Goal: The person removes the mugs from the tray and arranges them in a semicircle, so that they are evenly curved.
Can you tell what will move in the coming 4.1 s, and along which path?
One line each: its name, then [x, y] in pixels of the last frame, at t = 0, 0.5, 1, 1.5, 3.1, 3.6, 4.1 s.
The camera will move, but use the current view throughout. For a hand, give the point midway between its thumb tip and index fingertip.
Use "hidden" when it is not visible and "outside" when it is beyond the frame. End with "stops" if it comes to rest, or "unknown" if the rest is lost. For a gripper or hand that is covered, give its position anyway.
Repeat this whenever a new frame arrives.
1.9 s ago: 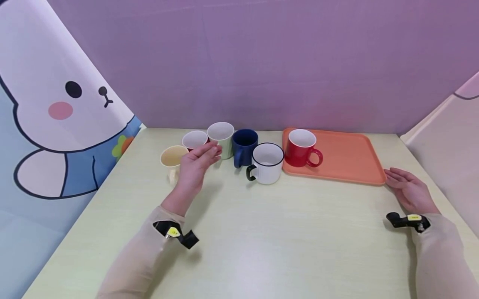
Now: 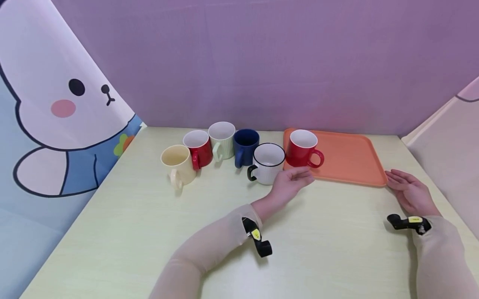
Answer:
red mug with white interior: [302, 149] [302, 149] [302, 149] [301, 148] [319, 142] [310, 137] [297, 135]
left hand: [311, 173] [313, 166] [318, 162] [320, 156] [328, 152] [317, 148] [300, 150]

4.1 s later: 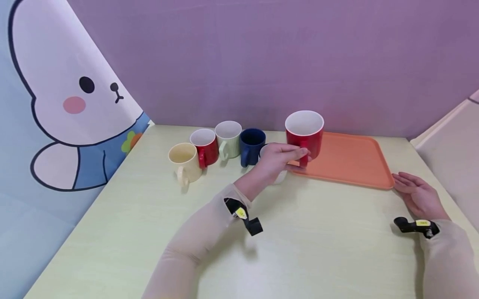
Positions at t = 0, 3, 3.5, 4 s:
red mug with white interior: [304, 135] [197, 185] [195, 187] [189, 185]
left hand: [307, 150] [195, 200] [190, 202] [184, 201]

